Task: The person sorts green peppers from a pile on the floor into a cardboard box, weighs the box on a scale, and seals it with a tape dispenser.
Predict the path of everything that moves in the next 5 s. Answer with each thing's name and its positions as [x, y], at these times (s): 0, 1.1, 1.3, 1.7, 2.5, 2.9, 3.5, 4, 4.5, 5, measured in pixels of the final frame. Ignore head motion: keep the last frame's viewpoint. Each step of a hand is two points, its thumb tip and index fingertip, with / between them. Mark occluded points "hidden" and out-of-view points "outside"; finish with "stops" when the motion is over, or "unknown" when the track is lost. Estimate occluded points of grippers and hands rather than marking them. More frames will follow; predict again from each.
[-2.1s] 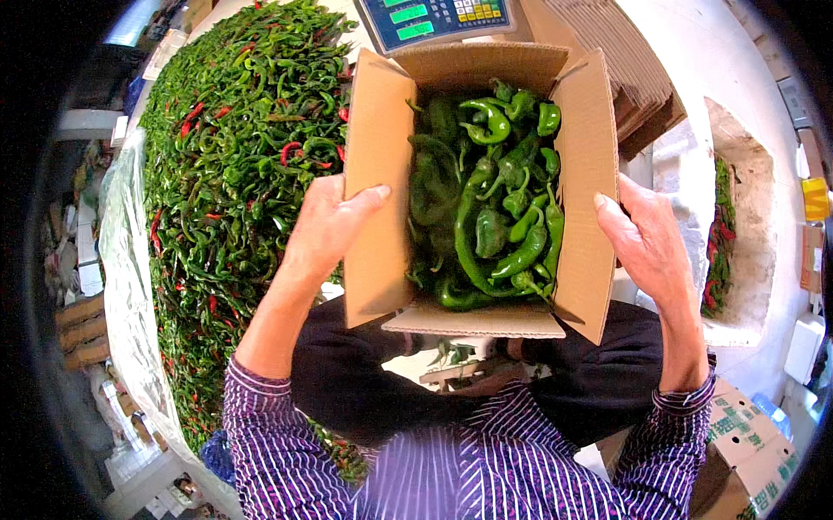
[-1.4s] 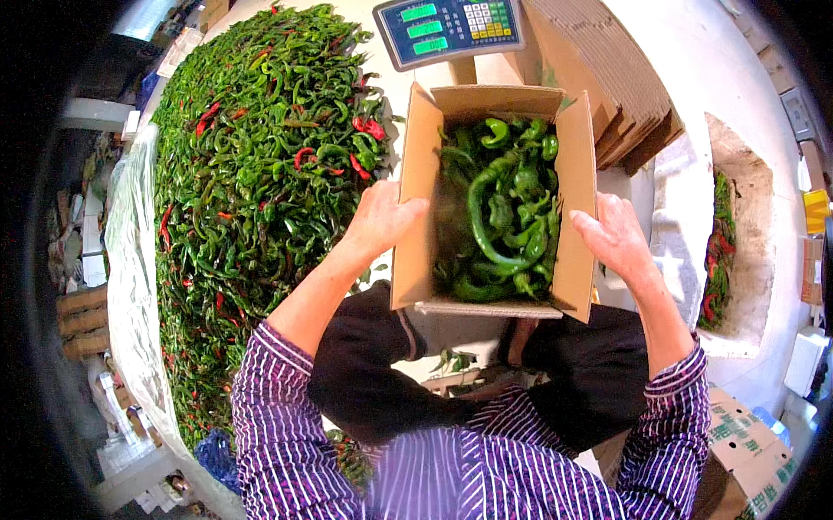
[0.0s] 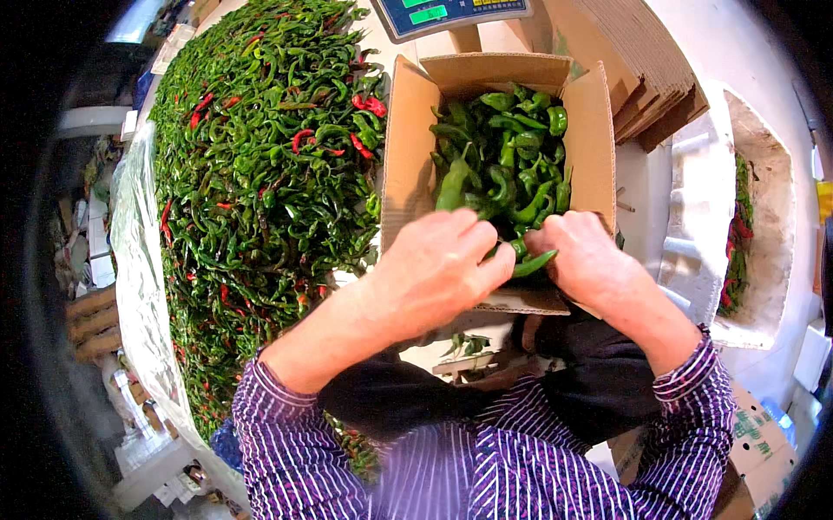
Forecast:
left hand: [480, 274]/[503, 253] [459, 263]/[465, 257] [460, 265]/[462, 260] [505, 211]/[504, 176] [525, 202]/[553, 172] [516, 157]/[534, 132] [550, 157]/[538, 111] [505, 148]/[494, 115] [440, 147]/[450, 141] [501, 135]/[510, 116]
right hand: [547, 249]/[541, 246] [536, 276]/[537, 279] [527, 278]/[530, 278] [526, 276]/[524, 270] [489, 379]/[487, 363] [493, 376]/[493, 364] [495, 373]/[494, 359] [496, 365]/[494, 350] [494, 367]/[492, 351] [495, 357]/[490, 344]

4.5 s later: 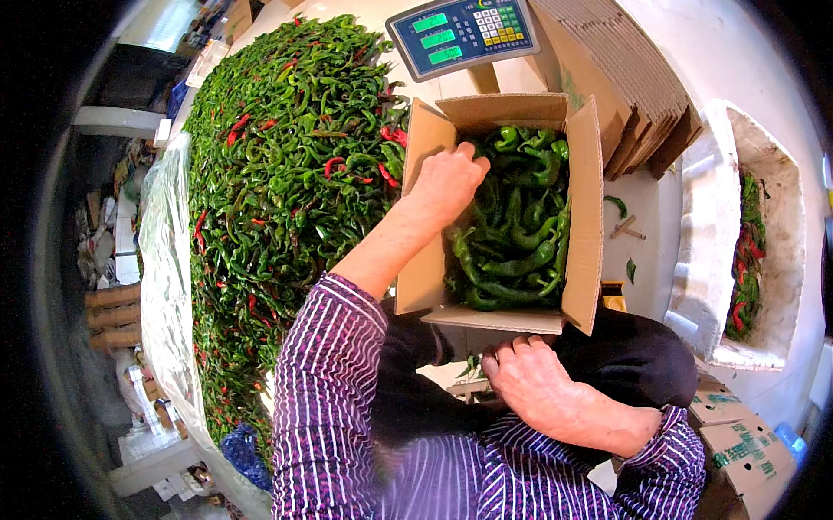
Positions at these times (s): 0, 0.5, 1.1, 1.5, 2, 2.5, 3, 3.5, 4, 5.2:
cardboard box of green peppers: [502, 214] [502, 214] [502, 214] [505, 215] [508, 214] [510, 212] [483, 213] [506, 217] stops
left hand: [465, 176]/[474, 171] [518, 167]/[525, 149] [537, 188]/[561, 172] [538, 122]/[538, 83] [502, 252]/[519, 160] [500, 263]/[526, 165] [493, 254]/[513, 170] [472, 146]/[466, 120] [529, 168]/[497, 126] [531, 187]/[502, 134]
right hand: [502, 381]/[501, 367] [504, 372]/[500, 360] [493, 370]/[487, 357] [496, 368]/[489, 353] [540, 289]/[526, 270] [609, 252]/[625, 249] [531, 214]/[538, 127] [546, 214]/[539, 115] [543, 207]/[534, 110] [536, 202]/[537, 114]

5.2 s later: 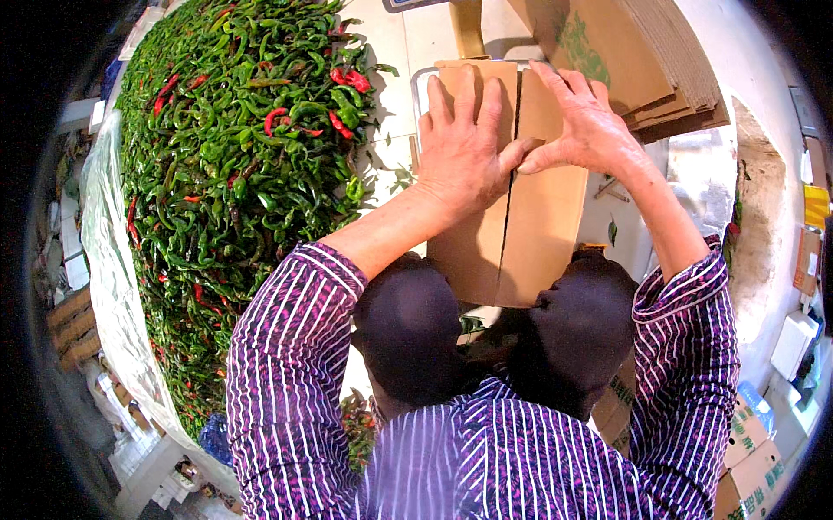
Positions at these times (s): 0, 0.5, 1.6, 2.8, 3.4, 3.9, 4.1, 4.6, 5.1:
cardboard box of green peppers: [505, 186] [504, 179] [497, 173] [497, 173] [497, 173] [484, 163] [492, 165] [492, 150] [508, 165]
yellow tape dispenser: hidden [583, 271] [645, 219] [548, 172] [524, 175] [531, 181] [537, 186] [526, 193] [502, 189]
left hand: [525, 146]/[494, 82] [489, 129]/[478, 81] [613, 174]/[595, 194] [479, 143]/[477, 168] [370, 144]/[376, 165] [454, 159]/[446, 163] [455, 168]/[449, 169] [444, 128]/[441, 120] [544, 114]/[542, 60]
right hand: [529, 163]/[537, 63] [575, 279]/[600, 261] [615, 263]/[660, 192] [564, 225]/[573, 135] [557, 216]/[552, 135] [556, 208]/[544, 139] [565, 216]/[549, 145] [558, 218]/[544, 146] [541, 212]/[534, 146]

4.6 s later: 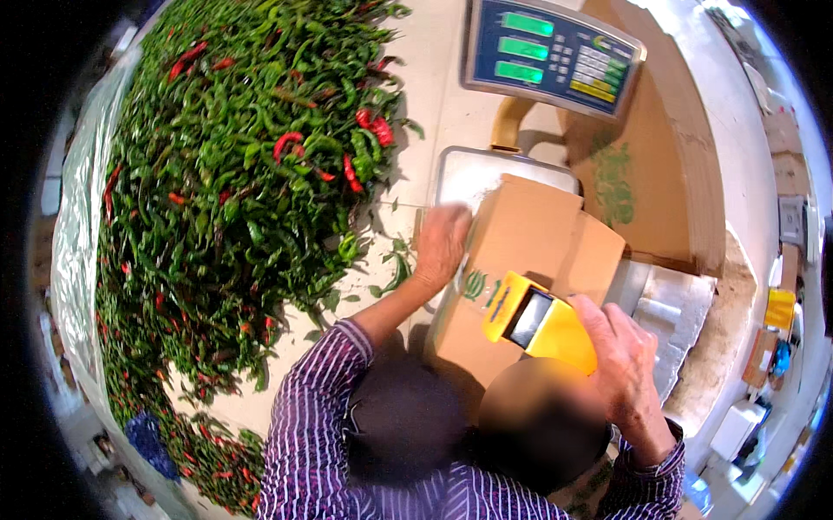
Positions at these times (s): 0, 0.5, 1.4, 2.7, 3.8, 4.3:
cardboard box of green peppers: [523, 279] [544, 314] [552, 337] [533, 324] [544, 320] [538, 322]
left hand: [467, 221]/[465, 209] [574, 247]/[593, 195] [581, 217]/[576, 205] [595, 191]/[574, 177] [597, 216]/[583, 202] [598, 197]/[586, 183]

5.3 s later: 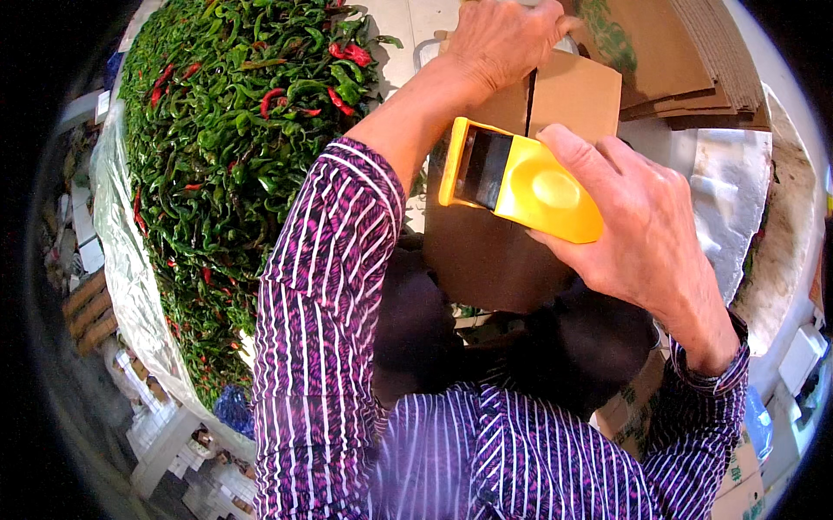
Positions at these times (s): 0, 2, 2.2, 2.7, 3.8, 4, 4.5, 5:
cardboard box of green peppers: [518, 179] [544, 181] [519, 161] [494, 147] [525, 180] [514, 169] [480, 156] [465, 152]
yellow tape dispenser: [518, 179] [640, 226] [572, 182] [496, 142] [604, 215] [544, 172] [521, 165] [605, 223]
left hand: [571, 24]/[545, 21] [478, 106]/[502, 116] [434, 94]/[460, 106] [427, 83]/[424, 75] [443, 99]/[466, 115] [446, 75]/[465, 87] [432, 61]/[414, 69] [405, 62]/[386, 78]
right hand: [555, 219]/[552, 131] [645, 260]/[668, 217] [604, 226]/[628, 186] [529, 186]/[551, 133] [618, 255]/[646, 209] [570, 216]/[604, 171] [560, 204]/[583, 151] [604, 249]/[632, 218]

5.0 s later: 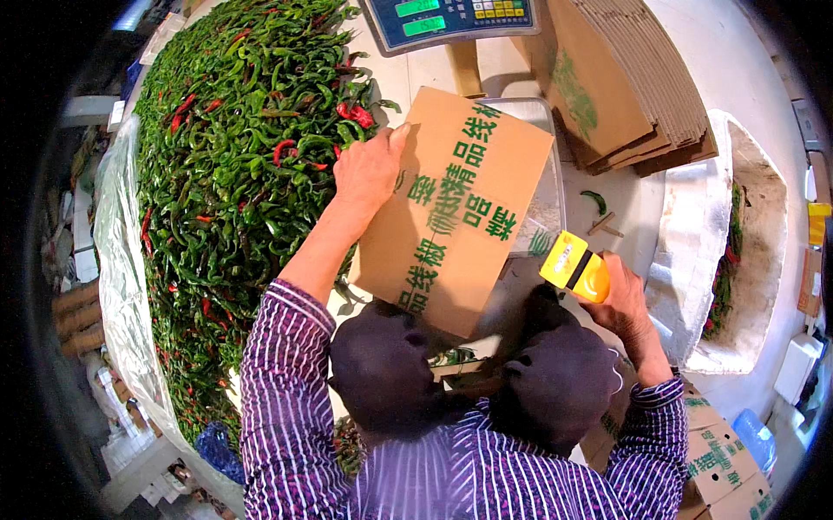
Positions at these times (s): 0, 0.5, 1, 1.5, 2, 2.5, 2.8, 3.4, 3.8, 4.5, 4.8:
cardboard box of green peppers: [452, 211] [445, 210] [448, 209] [522, 227] [539, 254] [479, 219] [492, 223] [505, 231] stops
yellow tape dispenser: [575, 268] [607, 301] [576, 238] [652, 223] [619, 268] [588, 246] [634, 274] [620, 248] [543, 224] [468, 223] [465, 215]
left hand: [404, 130]/[387, 142] [397, 128]/[384, 135] [402, 126]/[397, 125] [556, 223]/[545, 150] [440, 235]/[452, 252] [373, 197]/[383, 208] [410, 144]/[396, 133] [435, 157]/[436, 134] [481, 189]/[505, 211] [324, 170]/[328, 190] [352, 168]/[353, 188]
right hand: [576, 291]/[599, 261] [603, 313]/[619, 295] [544, 244]/[544, 230] [677, 239]/[657, 193] [639, 275]/[621, 228] [600, 259]/[583, 215] [646, 304]/[626, 246] [611, 291]/[623, 229] [549, 271]/[574, 209] [486, 263]/[507, 210] [482, 248]/[495, 200]

